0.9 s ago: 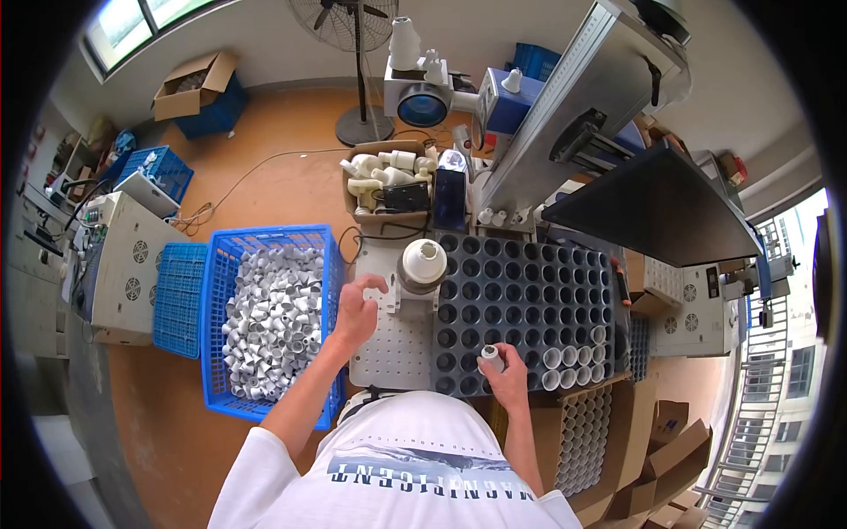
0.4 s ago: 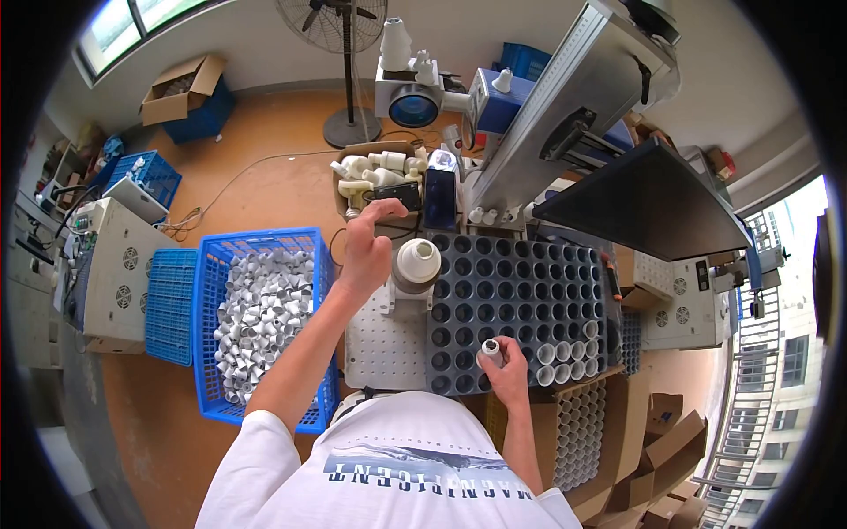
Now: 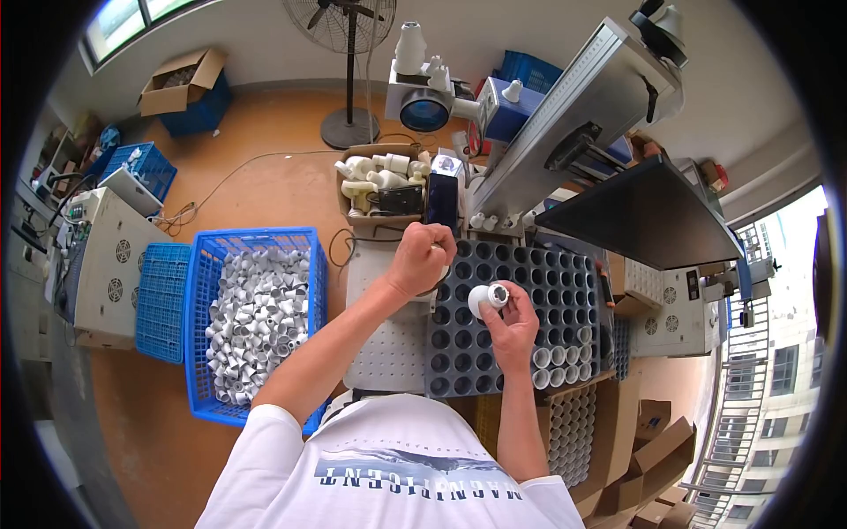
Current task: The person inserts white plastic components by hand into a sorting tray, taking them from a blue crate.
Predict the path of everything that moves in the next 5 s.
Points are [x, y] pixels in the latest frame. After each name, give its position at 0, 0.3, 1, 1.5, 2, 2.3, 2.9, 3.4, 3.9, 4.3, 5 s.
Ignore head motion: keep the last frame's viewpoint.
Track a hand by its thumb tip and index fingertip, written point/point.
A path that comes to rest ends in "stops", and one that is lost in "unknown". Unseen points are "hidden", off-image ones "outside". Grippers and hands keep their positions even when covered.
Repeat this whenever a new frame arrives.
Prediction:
white plastic lamp cup: [431, 251] [258, 279] hidden hidden hidden hidden hidden hidden hidden hidden hidden
white plastic lamp cup: [487, 300] [428, 261] [427, 261] [427, 261] [427, 261] [427, 261] [427, 261] [427, 261] [427, 261] [433, 262] hidden
white plastic lamp cup: [585, 335] [585, 335] [585, 335] [585, 335] [502, 306] [503, 302] [461, 363] [458, 362] [463, 364] [488, 319] [423, 260]
white plastic lamp cup: [586, 353] [586, 353] [586, 353] [548, 344] [494, 330] [486, 320] [493, 314] [493, 314] [493, 314] [490, 312] [484, 309]
left hand: [427, 252]/[440, 252] [247, 287]/[256, 273] [356, 366]/[371, 353] [372, 377]/[386, 364] [372, 379]/[384, 367] [368, 372]/[381, 361] [365, 363]/[378, 353] [364, 360]/[378, 350] [362, 296]/[380, 276] [421, 252]/[436, 254] [226, 350]/[229, 345]
right hand: [480, 306]/[493, 287] [420, 270]/[438, 247] [567, 342]/[586, 332] [580, 341]/[592, 324] [505, 317]/[517, 298] [500, 310]/[518, 292] [456, 369]/[476, 367] [452, 367]/[472, 368] [461, 366]/[475, 367] [485, 323]/[496, 330] [471, 306]/[491, 286]

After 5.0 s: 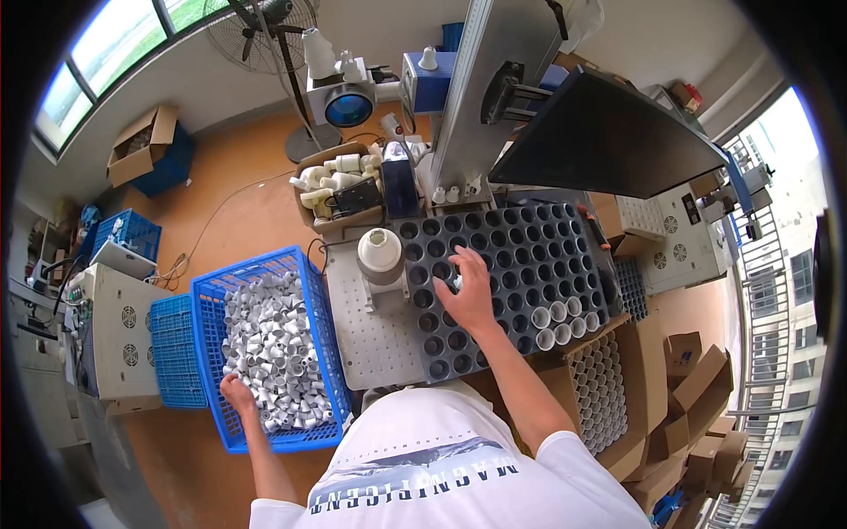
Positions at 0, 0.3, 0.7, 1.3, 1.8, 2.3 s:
white plastic lamp cup: [457, 282] [472, 289] [478, 302] stops
left hand: [234, 381]/[236, 376] [324, 360]/[332, 349] [390, 365]/[400, 356] [389, 371]/[398, 363] stops
right hand: [440, 282]/[454, 256] [471, 300]/[480, 278] [474, 306]/[485, 290] stops

